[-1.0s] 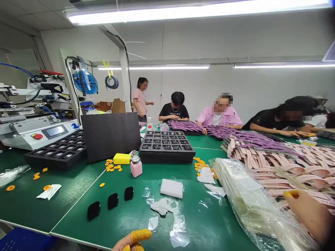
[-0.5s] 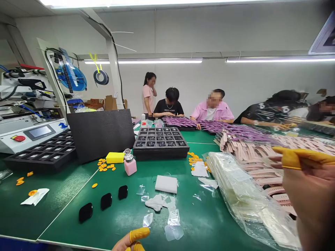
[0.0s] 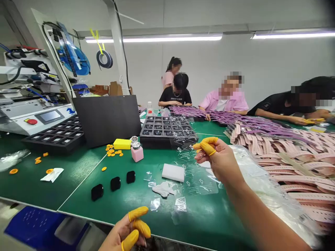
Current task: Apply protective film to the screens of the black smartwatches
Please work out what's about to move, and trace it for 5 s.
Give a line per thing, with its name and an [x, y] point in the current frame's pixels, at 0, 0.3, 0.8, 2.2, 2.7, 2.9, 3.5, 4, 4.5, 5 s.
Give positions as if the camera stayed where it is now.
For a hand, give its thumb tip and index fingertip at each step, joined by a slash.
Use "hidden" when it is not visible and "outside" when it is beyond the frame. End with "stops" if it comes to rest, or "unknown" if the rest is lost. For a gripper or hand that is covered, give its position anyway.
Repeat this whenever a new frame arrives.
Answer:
clear printed sheet of screen films: [189, 153] [167, 154] [160, 162] [128, 204] [130, 218] [130, 224] [134, 245] [133, 249] [132, 246] [131, 199]
black smartwatch body: [131, 177] [131, 177] [131, 180] [140, 196] stops
white cleaning wipe: [163, 189] [163, 189] [163, 189] [163, 189] [156, 190] [147, 187] [143, 193] [145, 201] [152, 196] [156, 188]
right hand: [199, 143]/[202, 143] [173, 150]/[178, 150] [164, 157]/[168, 158] [135, 227]/[133, 232] [159, 189]/[154, 187] [151, 185]/[146, 185] [145, 189]/[142, 191] [147, 197]/[144, 197] [153, 192]/[148, 191] [142, 206]/[137, 186]

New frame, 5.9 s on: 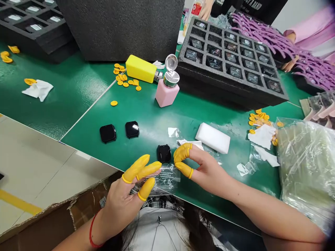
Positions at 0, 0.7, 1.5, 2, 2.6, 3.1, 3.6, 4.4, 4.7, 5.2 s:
clear printed sheet of screen films: [163, 180] [154, 186] [151, 191] [152, 194] [154, 198] [153, 198] [156, 198] [161, 199] [161, 197] [181, 198]
black smartwatch body: [164, 153] [164, 153] [164, 153] [164, 153] [164, 153] [164, 153] [164, 153] [163, 152] [167, 150] [173, 167]
small printed protective film: hidden [166, 152] [165, 152] [165, 152] [165, 152] [164, 152] [165, 152] [164, 152] [167, 150] [172, 167]
left hand: [150, 182]/[148, 157] [144, 194]/[165, 166] [145, 187]/[168, 180] unknown
right hand: [177, 165]/[178, 168] [167, 145]/[172, 149] [168, 145]/[170, 149] [169, 144]/[170, 149] [168, 144]/[169, 149] [168, 144]/[170, 149] [168, 145]/[170, 149] [165, 162]/[163, 143] [166, 161]/[166, 145] [179, 183]/[172, 164]

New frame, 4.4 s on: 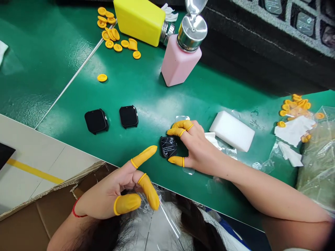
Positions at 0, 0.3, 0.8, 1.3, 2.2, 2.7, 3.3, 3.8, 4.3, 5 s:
clear printed sheet of screen films: [165, 220] [164, 208] [190, 213] [187, 219] [179, 218] [191, 207] [142, 207] [144, 208] [165, 213] outside
black smartwatch body: [168, 146] [173, 146] [182, 178] [189, 185] [187, 181] outside hidden hidden hidden hidden
black smartwatch body: [129, 116] [129, 116] [129, 116] [129, 116] [129, 116] [129, 116] [129, 116] [150, 132] [162, 144] [162, 144]
small printed protective film: [169, 146] [173, 146] [182, 176] [188, 182] [186, 178] outside hidden hidden hidden hidden
left hand: [141, 199]/[153, 148] [157, 187]/[154, 142] [188, 198]/[178, 143] [188, 196]/[180, 148] [190, 201]/[181, 150] [190, 197]/[177, 175] [117, 193]/[80, 163] [124, 195]/[66, 166] [149, 196]/[100, 171] [130, 197]/[148, 194]
right hand: [170, 157]/[168, 135] [172, 158]/[172, 139] [191, 204]/[181, 172] [191, 228]/[192, 199] [185, 245]/[177, 192] outside unknown

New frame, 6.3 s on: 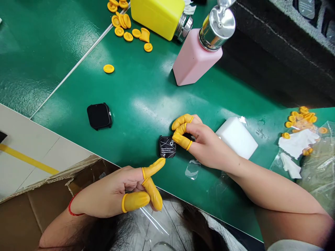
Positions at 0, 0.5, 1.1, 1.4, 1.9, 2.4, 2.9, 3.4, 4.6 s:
clear printed sheet of screen films: [151, 222] [154, 222] [153, 221] [152, 222] [153, 223] [151, 225] [153, 244] [169, 220] [200, 212]
black smartwatch body: [167, 146] [167, 146] [167, 146] [167, 146] [167, 146] [167, 146] [167, 146] [168, 159] [189, 180]
small printed protective film: [168, 147] [168, 146] [168, 146] [167, 146] [167, 146] [167, 146] [167, 146] [169, 160] [190, 182]
left hand: [153, 199]/[166, 201] [154, 198]/[171, 191] [155, 197]/[164, 199] [154, 198]/[161, 201] [155, 197]/[162, 202] [154, 201]/[165, 200] [150, 207]/[170, 172] [167, 184]/[158, 145] [198, 197]/[180, 155]
right hand: [173, 136]/[177, 143] [173, 136]/[175, 143] [173, 137]/[176, 143] [173, 136]/[177, 143] [176, 132]/[175, 136] [181, 126]/[177, 131] [175, 143]/[171, 130] [169, 181]/[170, 155] [212, 213]/[200, 196]

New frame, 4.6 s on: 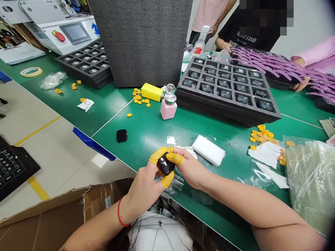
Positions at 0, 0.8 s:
clear printed sheet of screen films: [173, 185] [165, 195]

